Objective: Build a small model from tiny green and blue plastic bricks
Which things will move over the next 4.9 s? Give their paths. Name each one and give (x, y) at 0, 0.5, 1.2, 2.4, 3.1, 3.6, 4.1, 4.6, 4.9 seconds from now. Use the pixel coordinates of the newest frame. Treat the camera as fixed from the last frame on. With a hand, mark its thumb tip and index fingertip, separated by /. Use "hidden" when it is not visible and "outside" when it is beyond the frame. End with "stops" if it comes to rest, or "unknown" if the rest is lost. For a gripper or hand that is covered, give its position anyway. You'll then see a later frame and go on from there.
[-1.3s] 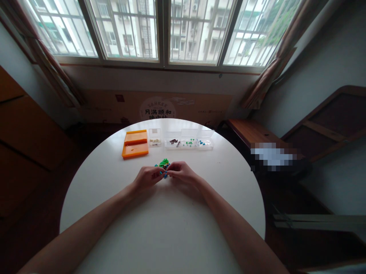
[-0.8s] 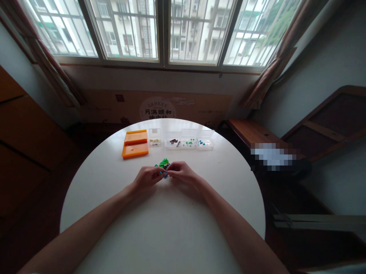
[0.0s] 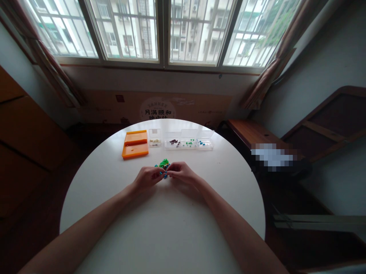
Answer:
right hand: (167, 174)/(166, 173) (167, 174)/(166, 173) (167, 174)/(166, 173) (204, 143)/(206, 144) (178, 157)/(177, 156) (166, 170)/(164, 162) (167, 168)/(167, 161) (168, 168)/(166, 162) (172, 165)/(170, 164)

